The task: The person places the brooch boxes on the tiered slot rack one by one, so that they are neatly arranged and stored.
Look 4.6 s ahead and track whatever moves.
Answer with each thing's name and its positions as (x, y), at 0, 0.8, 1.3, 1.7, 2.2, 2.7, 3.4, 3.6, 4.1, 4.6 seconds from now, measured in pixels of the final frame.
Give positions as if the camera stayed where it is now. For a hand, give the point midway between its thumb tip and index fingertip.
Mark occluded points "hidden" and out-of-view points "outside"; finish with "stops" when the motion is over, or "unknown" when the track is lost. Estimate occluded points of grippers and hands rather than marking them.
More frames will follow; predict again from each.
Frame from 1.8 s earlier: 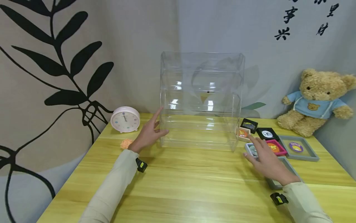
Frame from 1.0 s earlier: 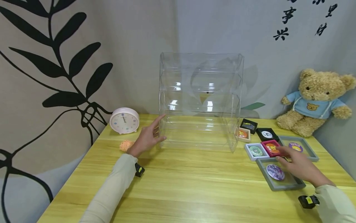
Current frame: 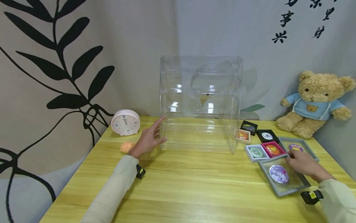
large gray box with purple-white brooch: (275, 167) (265, 153) (245, 126) (233, 97) (220, 64) (211, 54) (200, 59) (199, 59) (187, 58) (183, 58)

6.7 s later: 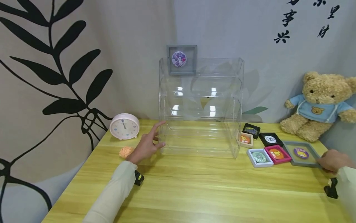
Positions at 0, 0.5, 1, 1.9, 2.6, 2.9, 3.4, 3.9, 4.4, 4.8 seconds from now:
large gray box with yellow-purple brooch: hidden hidden (305, 147) (267, 103) (230, 81) (226, 61) (220, 48) (212, 60) stops

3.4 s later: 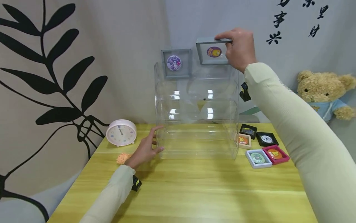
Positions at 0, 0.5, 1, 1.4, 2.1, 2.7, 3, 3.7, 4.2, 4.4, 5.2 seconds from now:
large gray box with yellow-purple brooch: (214, 51) (206, 63) stops
white box with green brooch: (258, 159) (258, 159) (258, 159) (258, 159) (258, 159) (254, 156) (252, 149) (254, 126) (233, 112) (215, 106) (191, 85)
right hand: (219, 41) (212, 51) (213, 54) (225, 96) (250, 151) (252, 148) (251, 142) (256, 122) (234, 108) (217, 103) (191, 79)

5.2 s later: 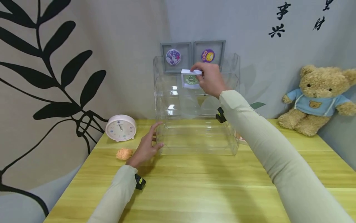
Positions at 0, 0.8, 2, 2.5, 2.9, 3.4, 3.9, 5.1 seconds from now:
white box with green brooch: (191, 79) (180, 84) (176, 84) stops
pink box with orange brooch: (275, 149) (275, 149) (275, 151) (274, 150) (271, 152) (267, 153) (251, 137) (212, 96)
right hand: (192, 73) (180, 80) (264, 138) (268, 142) unknown

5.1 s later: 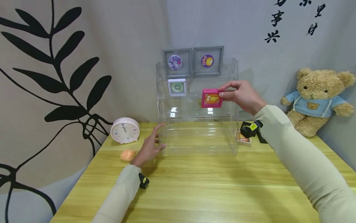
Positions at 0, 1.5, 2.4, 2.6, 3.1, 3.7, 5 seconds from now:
pink box with orange brooch: (212, 98) (195, 87) stops
black box with white brooch: (266, 136) (266, 136) (266, 136) (266, 136) (266, 136) (269, 139) (251, 116)
right hand: (215, 93) (197, 83) (259, 129) (261, 134) (263, 132) (268, 140) (248, 116)

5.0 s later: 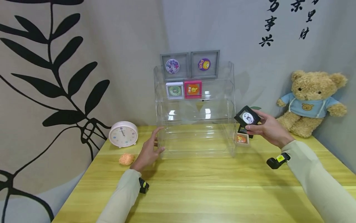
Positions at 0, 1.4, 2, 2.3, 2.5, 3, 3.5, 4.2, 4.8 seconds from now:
black box with white brooch: (248, 118) (224, 103) (214, 83) (211, 84) (210, 86) (207, 89) stops
right hand: (245, 117) (226, 99) (213, 81) (212, 80) (211, 81) (212, 85) (233, 99) (239, 138) (241, 140)

